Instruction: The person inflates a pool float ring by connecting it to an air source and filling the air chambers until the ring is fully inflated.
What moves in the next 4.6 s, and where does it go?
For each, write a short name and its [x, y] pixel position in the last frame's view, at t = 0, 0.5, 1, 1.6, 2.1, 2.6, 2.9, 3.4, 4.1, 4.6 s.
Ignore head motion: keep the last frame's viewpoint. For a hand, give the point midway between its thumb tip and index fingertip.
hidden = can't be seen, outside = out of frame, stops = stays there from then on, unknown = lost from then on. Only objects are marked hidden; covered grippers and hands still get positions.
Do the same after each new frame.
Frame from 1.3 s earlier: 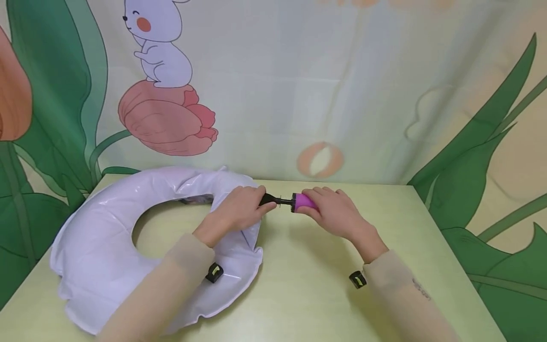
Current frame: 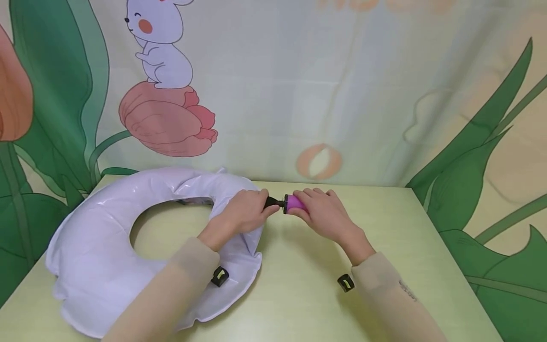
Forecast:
white inflatable pool ring: [104, 251] [97, 248] [93, 248] [106, 251] [102, 250] [89, 248] [106, 249] [100, 250] [87, 249] [98, 251]
purple and black hand pump: [290, 203] [298, 206] [303, 204] [290, 204] [293, 201] [311, 205] [291, 203] [295, 206] [306, 204] [292, 206]
left hand: [265, 203] [259, 202] [254, 201] [264, 203] [264, 201] [255, 203] [266, 204] [261, 204] [253, 202] [257, 202]
right hand: [285, 201] [295, 202] [298, 201] [286, 200] [288, 198] unknown

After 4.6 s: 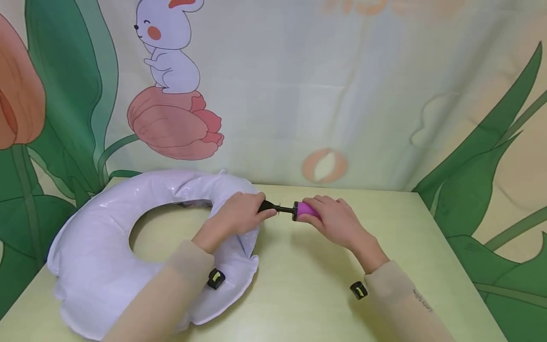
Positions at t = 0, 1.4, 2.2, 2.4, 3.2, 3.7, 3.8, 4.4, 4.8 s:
purple and black hand pump: [297, 211] [303, 213] [317, 211] [305, 209] [313, 206] [291, 203] [291, 205] [313, 208] [294, 209]
right hand: [292, 207] [301, 211] [311, 211] [303, 207] [307, 204] [287, 205] [287, 207] [306, 207] [289, 206]

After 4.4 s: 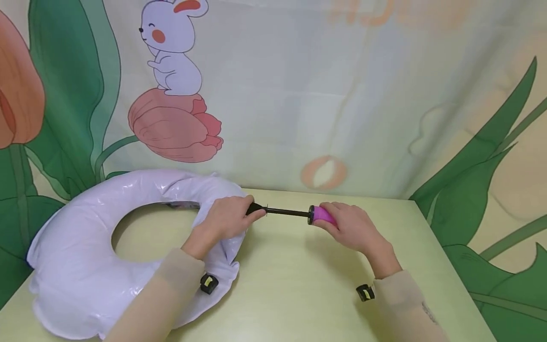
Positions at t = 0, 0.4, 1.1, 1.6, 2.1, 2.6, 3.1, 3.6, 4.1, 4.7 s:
white inflatable pool ring: [87, 252] [105, 252] [99, 253] [109, 250] [103, 250] [96, 249] [103, 251] [87, 247] [97, 248] [104, 250]
purple and black hand pump: [310, 215] [291, 214] [299, 218] [293, 215] [301, 217] [303, 217] [291, 210] [309, 213] [301, 215] [297, 216]
left hand: [254, 210] [267, 212] [261, 210] [269, 211] [265, 210] [258, 210] [268, 207] [257, 208] [260, 208] [265, 210]
right hand: [303, 213] [286, 212] [296, 213] [287, 213] [296, 214] [296, 214] [285, 209] [298, 212] [295, 212] [293, 211]

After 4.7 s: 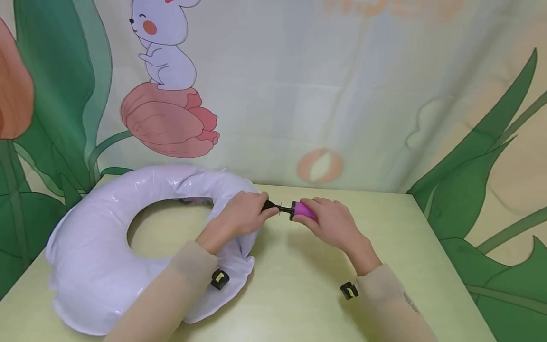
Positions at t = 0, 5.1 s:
white inflatable pool ring: [103, 249] [87, 246]
purple and black hand pump: [295, 211] [306, 207]

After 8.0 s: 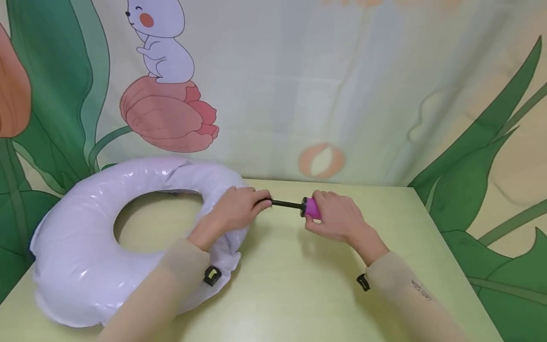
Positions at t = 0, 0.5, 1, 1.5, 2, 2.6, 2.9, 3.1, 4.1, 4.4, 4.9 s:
white inflatable pool ring: [89, 241] [84, 243] [82, 245] [85, 245] [101, 245] [109, 244] [105, 245] [99, 245] [100, 245] [86, 245] [98, 243]
purple and black hand pump: [305, 206] [302, 207] [308, 207] [311, 208] [298, 211] [292, 204] [297, 210] [308, 212] [294, 210] [310, 205] [288, 204]
right hand: [301, 208] [298, 208] [300, 208] [304, 209] [297, 211] [291, 205] [295, 210] [304, 211] [291, 209] [304, 203] [285, 201]

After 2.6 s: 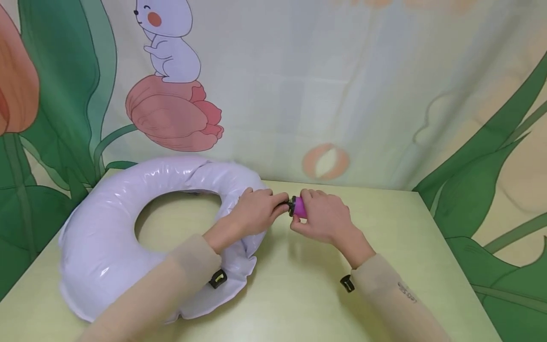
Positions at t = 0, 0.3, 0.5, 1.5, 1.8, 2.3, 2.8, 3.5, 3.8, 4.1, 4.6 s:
white inflatable pool ring: [111, 242] [106, 243] [100, 244] [101, 243] [88, 242] [99, 241] [103, 243] [110, 243] [103, 241] [92, 240] [96, 240]
purple and black hand pump: [296, 206] [301, 213] [312, 215] [297, 212] [314, 208] [291, 207] [290, 205] [295, 207] [299, 211] [309, 211] [309, 211]
left hand: [277, 204] [274, 208] [267, 207] [270, 206] [262, 202] [270, 203] [273, 203] [275, 206] [271, 207] [269, 205] [266, 205]
right hand: [294, 208] [299, 213] [308, 214] [294, 211] [307, 205] [288, 203] [283, 202] [291, 206] [295, 207] [300, 207] [302, 207]

